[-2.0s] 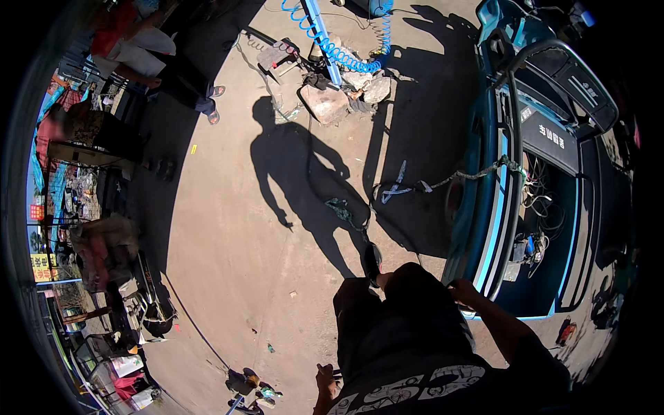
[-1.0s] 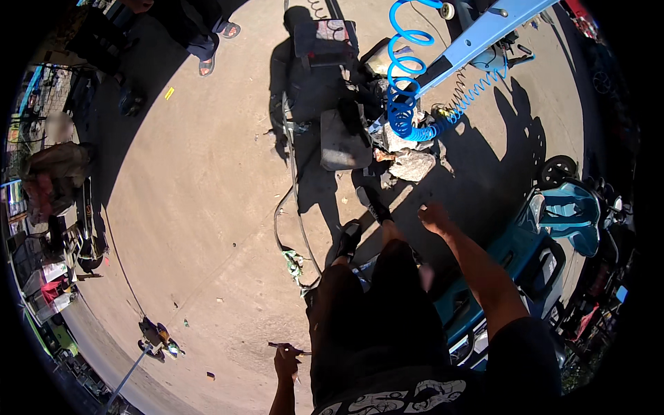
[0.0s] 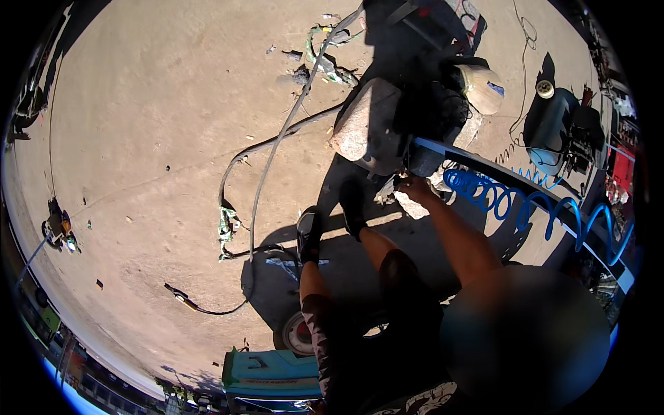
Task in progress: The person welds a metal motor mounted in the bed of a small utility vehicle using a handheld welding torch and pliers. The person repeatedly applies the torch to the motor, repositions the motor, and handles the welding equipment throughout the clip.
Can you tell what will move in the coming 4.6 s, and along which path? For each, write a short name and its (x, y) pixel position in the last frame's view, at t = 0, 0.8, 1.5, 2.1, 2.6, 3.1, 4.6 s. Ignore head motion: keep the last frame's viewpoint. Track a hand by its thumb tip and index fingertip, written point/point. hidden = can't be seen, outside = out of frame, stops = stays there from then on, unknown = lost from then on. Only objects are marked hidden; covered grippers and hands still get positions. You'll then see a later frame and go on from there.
orange-handled welding electrode holder with cable: (181, 297) (181, 297) (181, 297) (181, 297) (181, 297) (181, 297) (122, 355)
thin welding rod: hidden (440, 231) (222, 386) (209, 402) (189, 394) (193, 368) (136, 366)
yellow-handled pliers: hidden hidden (244, 414) (198, 414) (186, 397) (190, 374) (135, 366)
left hand: (326, 397)/(319, 391) (334, 386)/(332, 382) outside/(235, 400) (186, 409)/(189, 403) (177, 392)/(178, 387) (181, 370)/(183, 367) (130, 364)/(129, 359)
right hand: (402, 190)/(403, 184) (444, 262)/(443, 258) (265, 394)/(264, 393) (169, 355)/(171, 350) (171, 323)/(174, 321) (195, 292)/(199, 287) (128, 350)/(129, 349)

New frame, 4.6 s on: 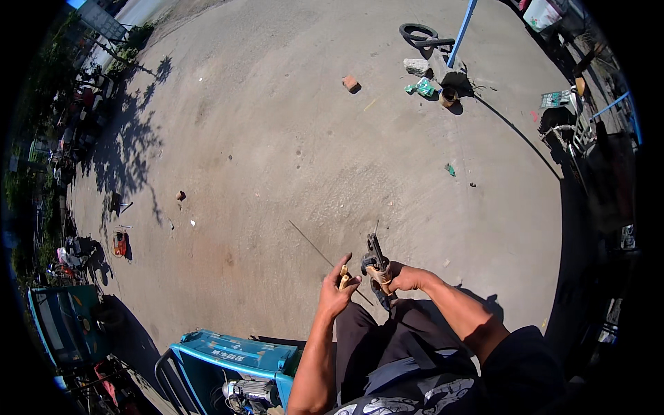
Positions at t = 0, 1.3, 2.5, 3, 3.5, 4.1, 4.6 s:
orange-handled welding electrode holder with cable: (379, 270) (443, 142) (462, 111) (419, 89) (309, 30) (203, 18) (171, 190)
thin welding rod: (331, 264) (300, 175) (255, 143) (188, 206) (194, 322) (185, 361) (184, 362)
yellow-handled pliers: (343, 277) (313, 185) (261, 149) (201, 206) (203, 313) (191, 346) (190, 352)
left hand: (360, 280)/(351, 259) (321, 185)/(316, 188) (282, 139)/(279, 141) (215, 190)/(215, 192) (208, 305)/(208, 306) (191, 336)/(192, 337) (191, 348)/(188, 350)
right hand: (385, 290)/(380, 286) (435, 165)/(453, 156) (467, 133)/(467, 123) (432, 112)/(423, 101) (317, 44)/(317, 40) (208, 34)/(209, 27) (183, 189)/(172, 186)

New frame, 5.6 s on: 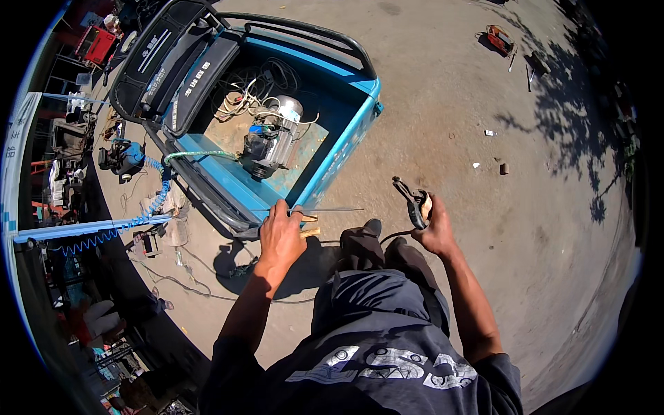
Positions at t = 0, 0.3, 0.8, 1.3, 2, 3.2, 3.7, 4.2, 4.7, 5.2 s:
orange-handled welding electrode holder with cable: (416, 205) (418, 221) (425, 231) (420, 253) (408, 258) (408, 258) (409, 255) (442, 215) (450, 170) (337, 145)
thin welding rod: (311, 210) (315, 242) (311, 247) (305, 255) (303, 265) (303, 268) (305, 266) (375, 152) (387, 42) (203, 98)
yellow-handled pliers: (296, 227) (294, 255) (286, 273) (272, 283) (273, 293) (274, 293) (276, 288) (343, 286) (415, 231) (357, 200)
left hand: (294, 230)/(297, 214) (298, 251)/(298, 233) (300, 262)/(298, 252) (287, 269)/(287, 259) (287, 278)/(287, 270) (293, 279)/(292, 273) (296, 276)/(295, 266) (351, 282)/(351, 267) (424, 245)/(423, 234) (370, 193)/(364, 176)
right hand: (416, 229)/(423, 198) (419, 247)/(424, 216) (422, 257)/(427, 230) (422, 264)/(427, 248) (418, 268)/(421, 249) (423, 268)/(423, 250) (422, 266)/(424, 246) (431, 244)/(443, 224) (428, 201)/(436, 180) (336, 174)/(336, 150)

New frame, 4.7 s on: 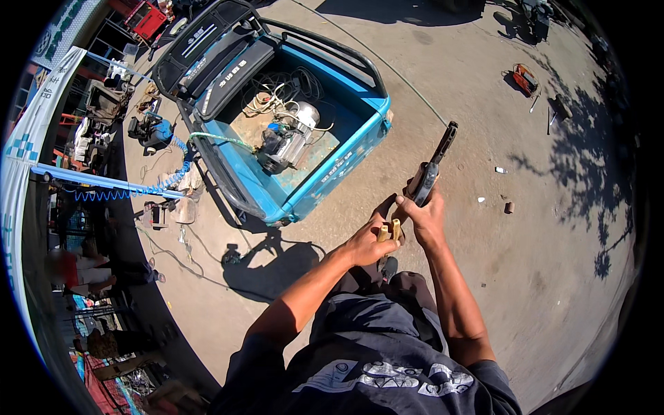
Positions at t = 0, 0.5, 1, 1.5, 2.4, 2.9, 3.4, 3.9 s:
orange-handled welding electrode holder with cable: (426, 176) (329, 140) (269, 118) (233, 136) (184, 185) stops
thin welding rod: (379, 56) (230, 83) (205, 90) (176, 121) hidden hidden hidden hidden
yellow-handled pliers: (387, 230) (338, 191) (285, 145) (286, 102) (262, 94) (276, 123) stops
left hand: (392, 245)/(395, 236) (351, 187)/(349, 172) (294, 133)/(291, 130) (260, 138)/(249, 128) (207, 179)/(199, 186) (203, 186)/(201, 193) stops
right hand: (399, 199)/(413, 186) (317, 159)/(327, 144) (301, 155)/(290, 127) (280, 110)/(286, 105) (259, 98)/(263, 93) (276, 127)/(274, 126) stops

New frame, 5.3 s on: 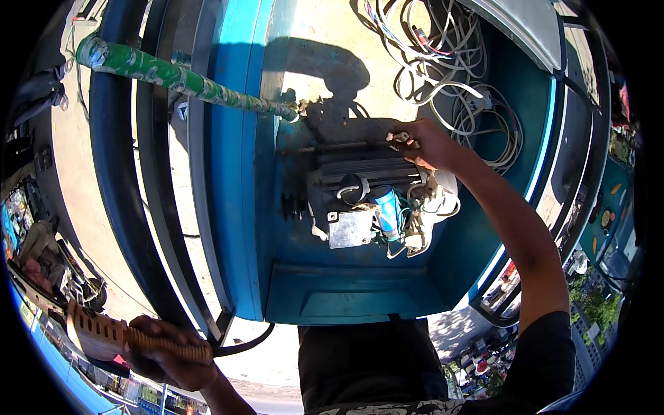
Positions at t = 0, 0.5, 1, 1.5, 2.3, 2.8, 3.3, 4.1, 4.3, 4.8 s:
orange-handled welding electrode holder with cable: (95, 331) (96, 331) (95, 328) (94, 329) (93, 329) (94, 330) (95, 330) (95, 325) (96, 323) (84, 303)
yellow-handled pliers: (400, 139) (391, 140) (389, 142) (369, 147) (376, 144) (401, 138) (393, 140) (457, 129) (496, 165) (483, 298)
left hand: (155, 349)/(127, 327) (146, 347)/(134, 322) (158, 347)/(124, 332) (147, 354)/(139, 326) (159, 349)/(123, 332) (153, 352)/(122, 328) (157, 349)/(124, 329) (155, 343)/(125, 325) (153, 337)/(122, 320) (142, 317)/(115, 289)
right hand: (402, 149)/(389, 140) (400, 151)/(386, 135) (392, 152)/(378, 141) (371, 150)/(356, 143) (372, 148)/(364, 143) (396, 148)/(386, 138) (396, 149)/(384, 140) (454, 133)/(448, 123) (507, 164)/(500, 155) (491, 277)/(484, 285)

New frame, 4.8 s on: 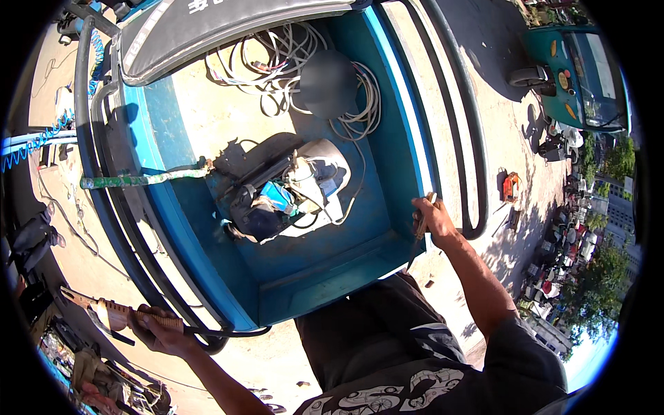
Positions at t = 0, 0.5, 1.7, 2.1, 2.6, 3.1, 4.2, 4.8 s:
orange-handled welding electrode holder with cable: (110, 314) (155, 332) (374, 305) (388, 314) (378, 380) outside outside (154, 384)
thin welding rod: hidden hidden (269, 167) (303, 160) (309, 310) outside outside (221, 352)
yellow-handled pliers: (422, 221) (428, 219) (428, 243) (428, 243) hidden hidden hidden hidden
left hand: (144, 314)/(129, 307) (202, 339)/(179, 325) (379, 336)/(374, 320) (381, 349)/(378, 327) (319, 371)/(307, 365) outside (125, 340)/(123, 330) unknown
right hand: (414, 199)/(416, 210) (419, 225)/(433, 208) (402, 297)/(387, 272) (389, 358)/(365, 336) (412, 385)/(361, 386) outside outside (118, 370)/(146, 363)

